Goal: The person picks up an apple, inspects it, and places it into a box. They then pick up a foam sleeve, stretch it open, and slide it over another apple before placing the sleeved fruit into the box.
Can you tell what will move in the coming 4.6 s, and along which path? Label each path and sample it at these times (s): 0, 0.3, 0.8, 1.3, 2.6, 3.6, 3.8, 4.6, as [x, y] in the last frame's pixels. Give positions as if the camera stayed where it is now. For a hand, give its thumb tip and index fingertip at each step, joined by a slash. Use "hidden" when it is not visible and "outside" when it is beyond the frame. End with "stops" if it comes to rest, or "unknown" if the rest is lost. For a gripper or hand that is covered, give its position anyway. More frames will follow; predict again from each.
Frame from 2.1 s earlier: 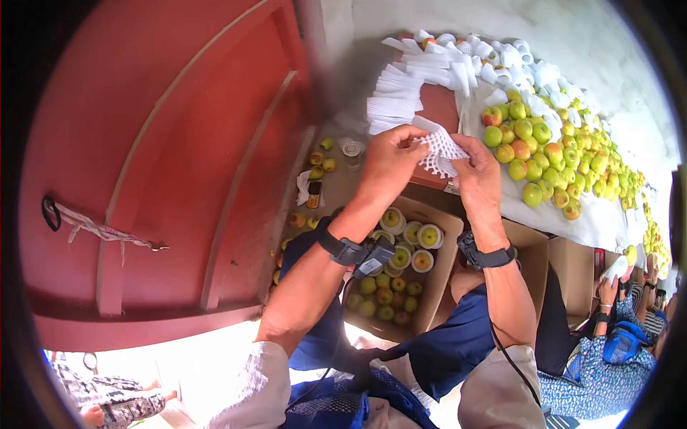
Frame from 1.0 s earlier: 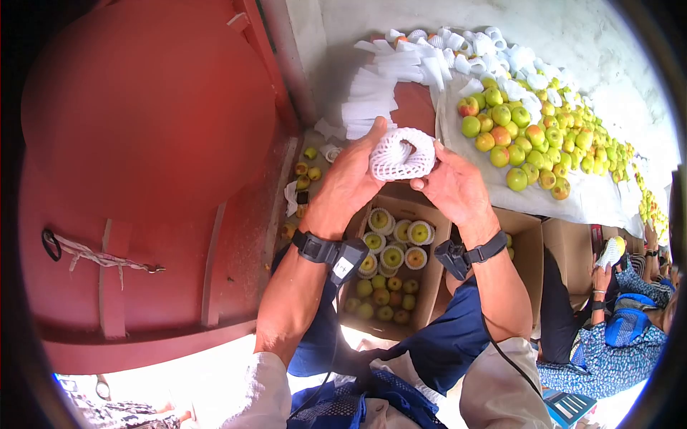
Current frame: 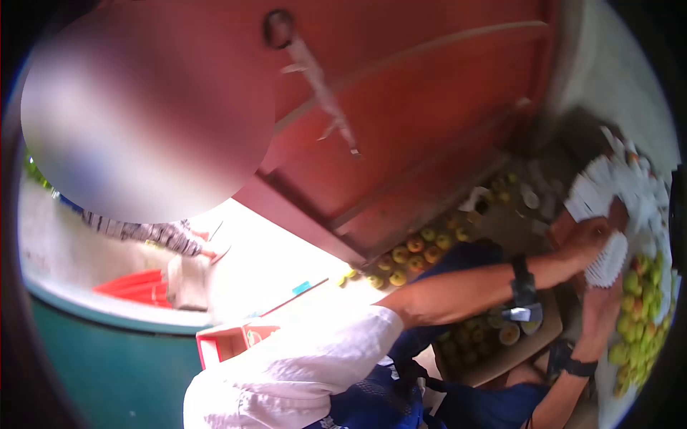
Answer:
white foam net sleeve: [606, 260] [601, 242] [591, 217] [590, 210] [597, 247] [600, 250] [600, 249] [607, 236]
left hand: [610, 234]/[609, 240] [599, 217]/[596, 223] [582, 176]/[577, 174] [582, 183]/[577, 182] [569, 258]/[586, 234] [579, 261]/[598, 233] [581, 262]/[597, 233] [593, 229]/[606, 223]
right hand: [598, 272]/[609, 258] [600, 254]/[606, 240] [604, 224]/[607, 219] [601, 212]/[600, 215] [611, 258]/[613, 244] [614, 256]/[614, 241] [616, 257]/[615, 242] [614, 247]/[616, 224]

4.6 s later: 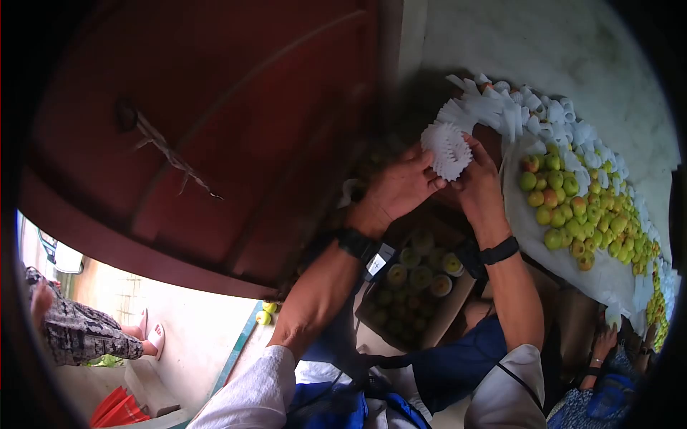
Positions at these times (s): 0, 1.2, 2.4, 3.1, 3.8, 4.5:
white foam net sleeve: [447, 150] [420, 188] [433, 193] [438, 203] [442, 203] [447, 201]
left hand: [424, 151]/[438, 141] [404, 185]/[415, 174] [424, 206]/[423, 193] [426, 215]/[425, 206] [431, 214]/[428, 206] [412, 200]/[414, 188]
right hand: [462, 155]/[456, 138] [504, 198]/[496, 182] [448, 202]/[454, 185] [457, 205]/[463, 190] [464, 206]/[463, 194] [463, 201]/[462, 196]

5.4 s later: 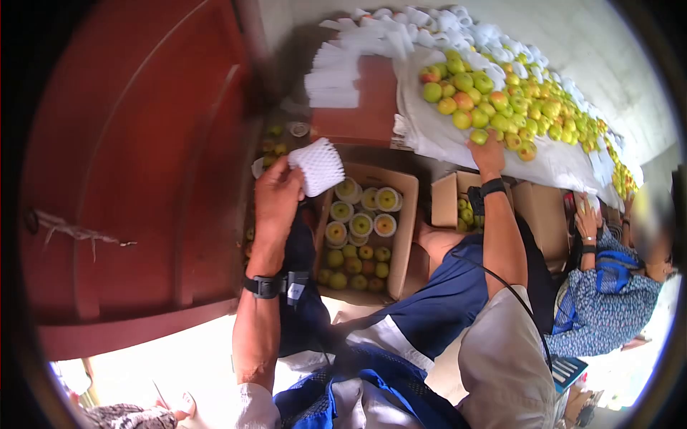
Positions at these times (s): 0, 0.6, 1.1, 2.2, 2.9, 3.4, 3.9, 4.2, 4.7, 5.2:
white foam net sleeve: [317, 167] [311, 161] [294, 163] [281, 172] [274, 170] [276, 202] [279, 237] [259, 238] [268, 228] [270, 230]
green apple: [479, 136] [446, 126] [335, 172] [432, 119] stops
yellow apple with red blush: [429, 75] hidden hidden [432, 70] [372, 48] hidden hidden hidden hidden hidden
left hand: [300, 169]/[305, 158] [299, 165]/[292, 153] [283, 174]/[282, 160] [269, 171]/[270, 158] [257, 176]/[258, 164] [224, 225]/[221, 217] [264, 239]/[255, 228] [250, 246]/[239, 232] [258, 236]/[248, 225] [258, 238]/[249, 224]
right hand: [468, 140]/[490, 129] [442, 123]/[447, 113] [339, 184]/[331, 146] [434, 74]/[446, 69] [383, 71]/[381, 38] unknown

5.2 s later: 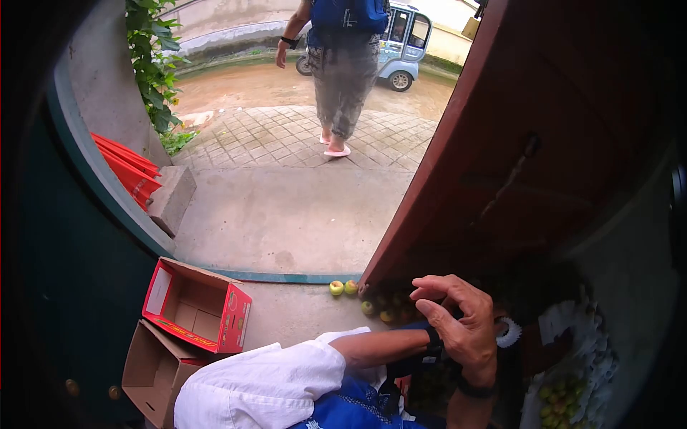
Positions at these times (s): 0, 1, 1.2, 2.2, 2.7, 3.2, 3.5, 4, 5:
right hand: [422, 306]/[421, 283] outside outside outside outside outside outside outside outside

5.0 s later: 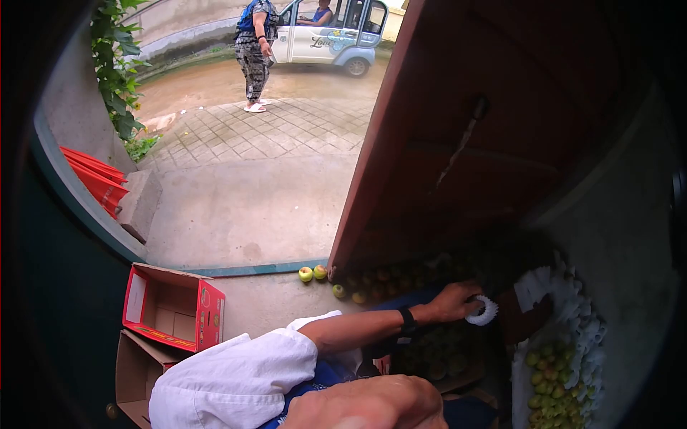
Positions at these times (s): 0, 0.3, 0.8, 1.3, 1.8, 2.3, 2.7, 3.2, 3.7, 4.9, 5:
white foam net sleeve: [481, 310] [482, 310] [481, 310] [481, 310] [486, 293] [495, 284] [502, 299] [497, 304] [499, 310] [521, 316] [526, 321]
right hand: outside outside outside outside [482, 340]/[488, 294] [488, 302]/[508, 291] [499, 306]/[511, 297] [494, 312]/[508, 301] [496, 317]/[504, 309] [520, 326]/[528, 321] [525, 330]/[533, 326]

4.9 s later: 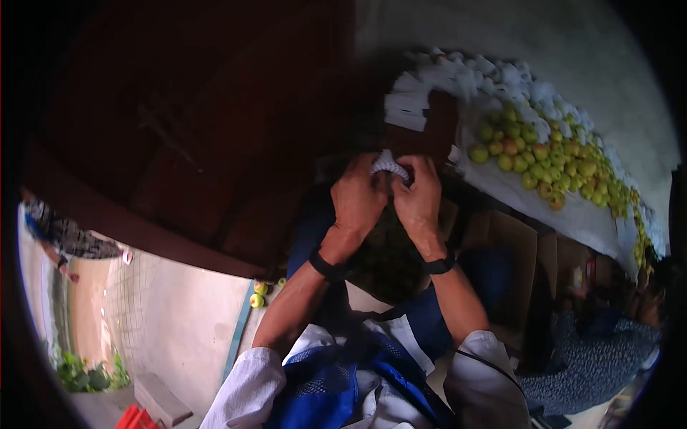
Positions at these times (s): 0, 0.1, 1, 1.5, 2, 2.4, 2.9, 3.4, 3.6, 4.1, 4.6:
white foam net sleeve: [388, 166] [402, 161] [475, 146] [483, 155] [452, 113] [444, 122] [450, 128] [469, 136] [473, 140] [478, 142] [474, 156]
left hand: [381, 173]/[376, 156] [395, 165]/[391, 150] [455, 128]/[460, 134] [470, 142]/[480, 152] [439, 106]/[443, 105] [436, 116]/[435, 114] [446, 128]/[443, 120] [462, 141]/[460, 133] [465, 147]/[465, 138] [461, 121]/[466, 125] [466, 135]/[472, 142]
right hand: [399, 175]/[401, 162] [413, 170]/[417, 157] [479, 141]/[471, 131] [489, 146]/[475, 134] [478, 160]/[489, 156] [467, 157]/[485, 150] [465, 164]/[480, 155] [482, 135]/[476, 140] [483, 137]/[478, 139] [494, 142]/[488, 136] [486, 147]/[480, 143]

